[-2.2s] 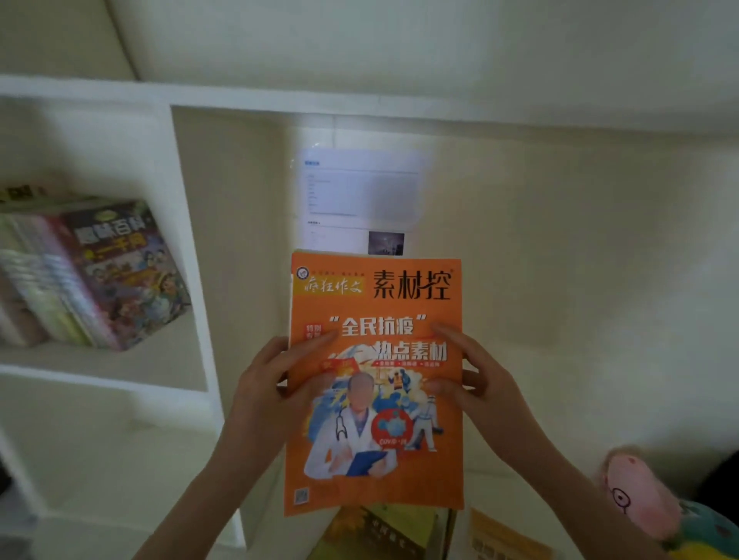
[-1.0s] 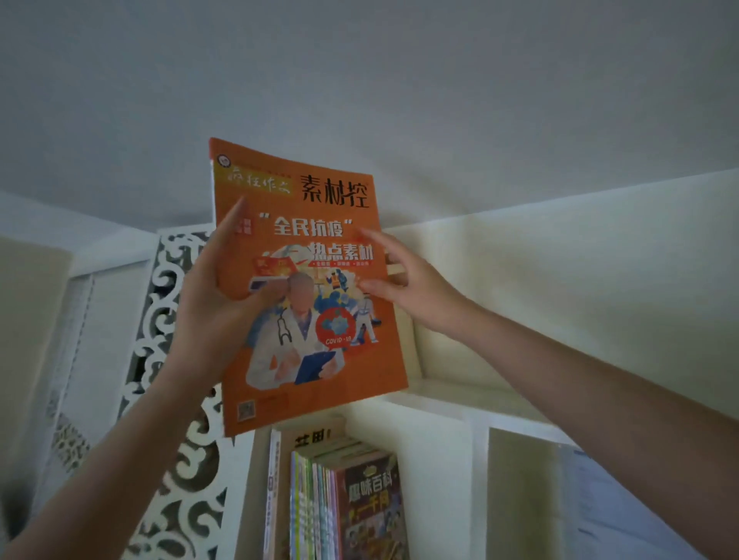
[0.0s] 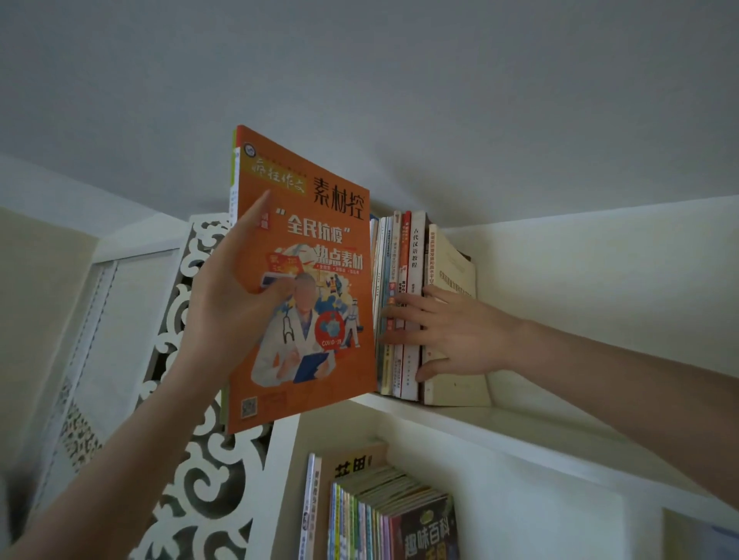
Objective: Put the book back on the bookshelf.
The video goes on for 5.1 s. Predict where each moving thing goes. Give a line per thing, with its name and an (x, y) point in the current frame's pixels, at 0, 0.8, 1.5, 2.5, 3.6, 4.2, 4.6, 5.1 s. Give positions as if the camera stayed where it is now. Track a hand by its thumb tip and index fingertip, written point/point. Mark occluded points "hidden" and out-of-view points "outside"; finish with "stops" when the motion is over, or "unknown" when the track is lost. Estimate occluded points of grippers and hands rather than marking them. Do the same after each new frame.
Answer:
orange magazine bundle: (303, 283) (327, 280) (293, 285) (309, 289) (337, 281) (361, 299) (388, 298) (397, 298)
yellow classical Chinese study book: (391, 294) (418, 301) (402, 299) (412, 300) (424, 300) (431, 300) (426, 301) (409, 304)
white ancient Chinese textbook: (413, 300) (442, 306) (427, 304) (436, 305) (449, 304) (455, 305) (451, 306) (441, 309)
books with red and white spines: (402, 294) (429, 301) (413, 301) (424, 302) (436, 301) (442, 301) (436, 302) (427, 309)
cream book with red title: (453, 312) (467, 314) (456, 316) (459, 315) (469, 314) (475, 315) (469, 314) (465, 319)
left hand: (293, 276)/(266, 194) (321, 275)/(301, 193) (283, 280)/(257, 200) (299, 280)/(266, 199) (324, 275)/(298, 199) (362, 286)/(335, 223) (401, 286)/(380, 229) (418, 302)/(388, 258)
right hand: (412, 372)/(396, 336) (426, 365)/(405, 330) (397, 338)/(392, 331) (410, 336)/(403, 332) (419, 336)/(413, 330) (425, 334)/(418, 328) (420, 336)/(416, 330) (432, 323)/(441, 268)

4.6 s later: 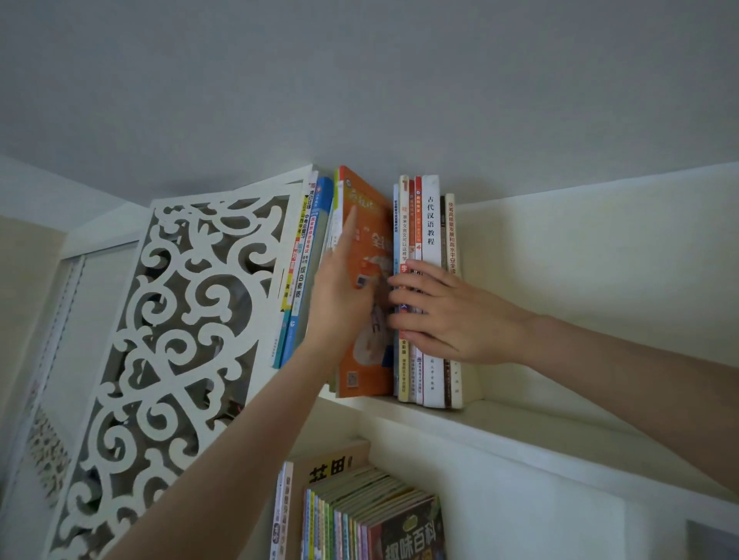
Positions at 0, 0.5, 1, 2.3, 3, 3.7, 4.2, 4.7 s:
orange magazine bundle: (364, 283) (372, 282) (368, 257) (362, 274) stops
yellow classical Chinese study book: (404, 283) (382, 284) stops
white ancient Chinese textbook: (433, 289) (421, 292) (420, 289) (413, 288) stops
books with red and white spines: (417, 285) (405, 292) (403, 289) (396, 284) stops
left hand: (378, 268)/(352, 203) (395, 284)/(361, 236) (425, 328)/(375, 264) (455, 371)/(438, 302) (453, 355)/(394, 306) (380, 335)/(366, 292) (368, 338)/(320, 286) (373, 339)/(321, 291)
right hand: (399, 324)/(395, 317) (411, 308)/(421, 246) (412, 313)/(440, 265) (456, 372)/(477, 306) (432, 376)/(423, 352) (450, 368)/(439, 341) (366, 347)/(345, 317) (392, 344)/(378, 326)

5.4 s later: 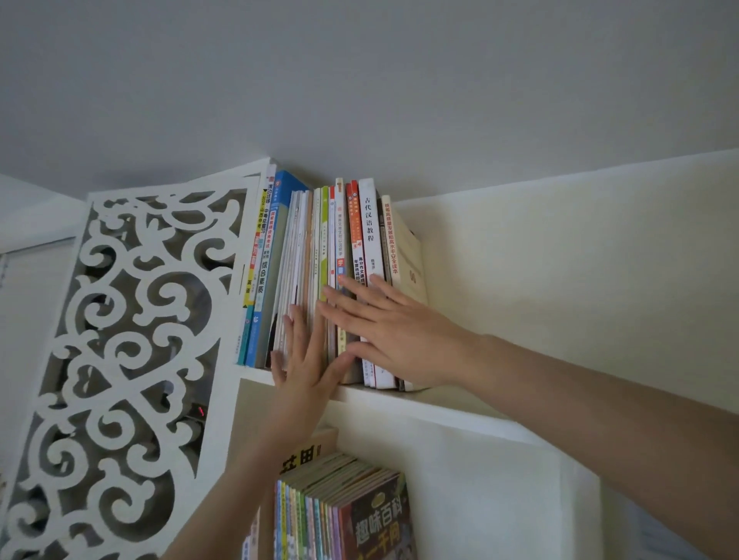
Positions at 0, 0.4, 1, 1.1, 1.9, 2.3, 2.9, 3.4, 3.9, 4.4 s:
orange magazine bundle: (327, 268) (327, 268) (327, 268) (327, 268) (327, 268) (327, 268) (344, 258) (345, 263) (344, 254) (336, 281)
yellow classical Chinese study book: (342, 271) (342, 278) (332, 268) (328, 269) (107, 216) (117, 250) (201, 230) (234, 263) (278, 264) (281, 268)
white ancient Chinese textbook: (375, 281) (375, 281) (375, 281) (375, 281) (375, 281) (375, 281) (390, 281) (390, 282) (390, 280) (383, 285)
left hand: (351, 360)/(318, 303) (354, 324)/(338, 309) (340, 319)/(326, 316) (350, 321)/(328, 304) (100, 317)/(88, 272) (109, 340)/(102, 299) (169, 309)/(157, 265) (210, 319)/(198, 284) (303, 308)/(267, 272) (307, 300)/(277, 254)
right hand: (344, 338)/(316, 295) (394, 355)/(363, 307) (392, 339)/(377, 318) (390, 335)/(378, 321) (282, 315)/(262, 287) (263, 315)/(249, 293) (304, 313)/(308, 308) (305, 315)/(315, 307) (303, 304)/(294, 290) (359, 292)/(379, 224)

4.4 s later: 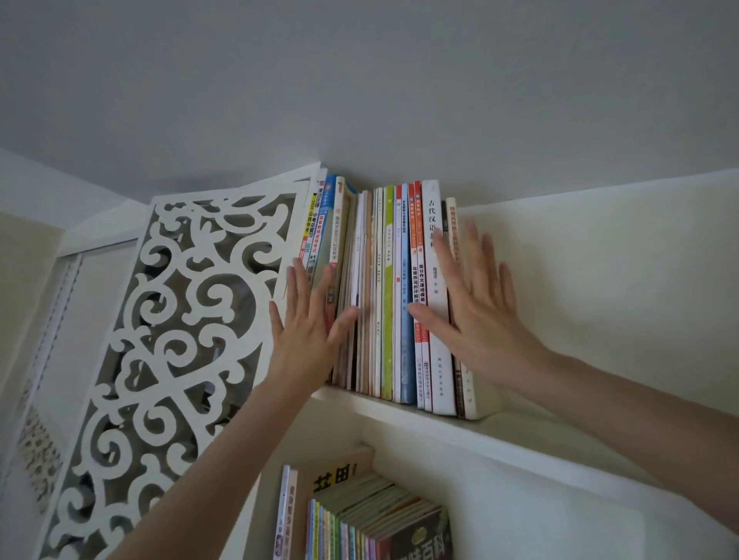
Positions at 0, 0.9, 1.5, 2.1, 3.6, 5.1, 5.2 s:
yellow classical Chinese study book: (335, 271) (358, 272) (358, 272) (358, 272) (358, 272) hidden hidden
white ancient Chinese textbook: (438, 297) (437, 298) (417, 296) (408, 292) (425, 280) hidden hidden
books with red and white spines: (420, 294) (420, 295) (402, 295) (395, 292) (412, 284) hidden hidden
left hand: (353, 308)/(324, 259) (352, 281)/(330, 240) (363, 284)/(331, 243) (372, 306)/(329, 264) (494, 352)/(474, 266) unknown
right hand: (412, 303)/(436, 230) (411, 302)/(442, 232) (401, 280)/(440, 233) (376, 301)/(446, 248) (470, 391)/(505, 284) unknown

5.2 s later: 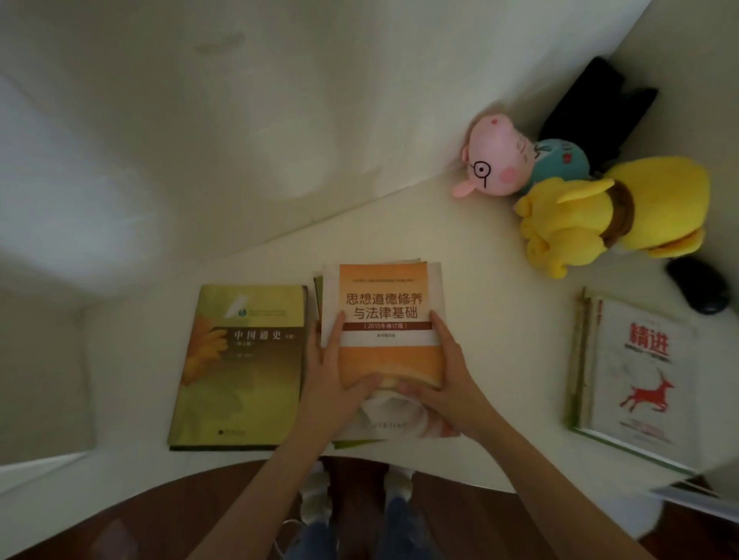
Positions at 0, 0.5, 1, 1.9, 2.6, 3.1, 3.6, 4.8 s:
book stack with orange and white cover: (387, 350) (394, 348) (409, 349) (430, 348) (455, 350) (411, 344) (406, 346) (380, 345)
cream pedagogy textbook: hidden hidden hidden (352, 343) (328, 343) (196, 374) (247, 367) (234, 368)
cream book with green band: hidden hidden (321, 305) (321, 305) (321, 305) (321, 305) (321, 305) (304, 347)
left hand: (390, 373)/(341, 308) (397, 377)/(323, 324) (395, 368)/(330, 316) (358, 341)/(349, 327) (309, 349)/(282, 322) (153, 375)/(137, 351) (198, 358)/(192, 332) (357, 355)/(320, 333)
right hand: (391, 381)/(433, 310) (406, 374)/(429, 330) (417, 380)/(437, 338) (445, 391)/(453, 339) (466, 385)/(479, 331) (420, 375)/(445, 324) (420, 383)/(445, 324) (394, 370)/(421, 325)

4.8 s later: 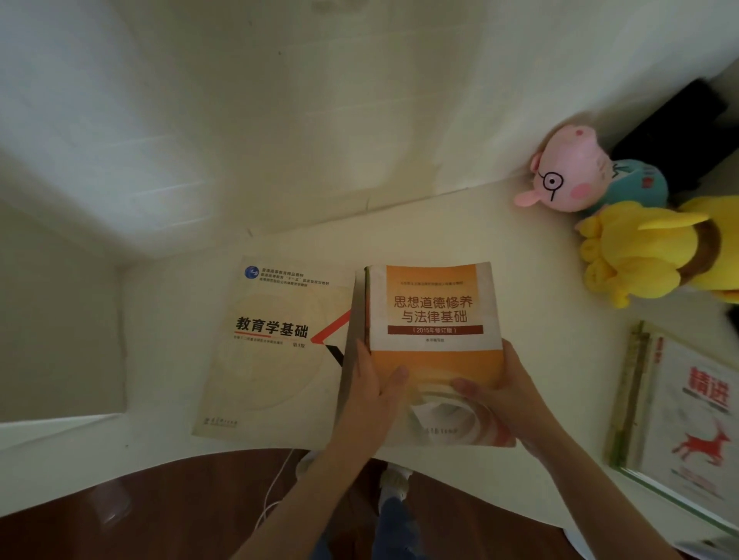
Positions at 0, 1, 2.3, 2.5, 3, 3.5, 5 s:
cream pedagogy textbook: (281, 352) (275, 357) (253, 333) (249, 337) (259, 331) (256, 330) hidden
olive green history book with flower: hidden hidden (246, 283) (241, 283) (250, 279) (241, 245) hidden
left hand: (415, 359)/(367, 328) (253, 317)/(206, 295) (233, 356)/(211, 306) (220, 375)/(200, 296) (238, 358)/(214, 307) (231, 356)/(184, 300) unknown
right hand: (445, 380)/(472, 336) (292, 378)/(341, 314) (297, 352)/(320, 307) (302, 361)/(329, 302) (304, 351)/(325, 308) (314, 345)/(331, 270) unknown

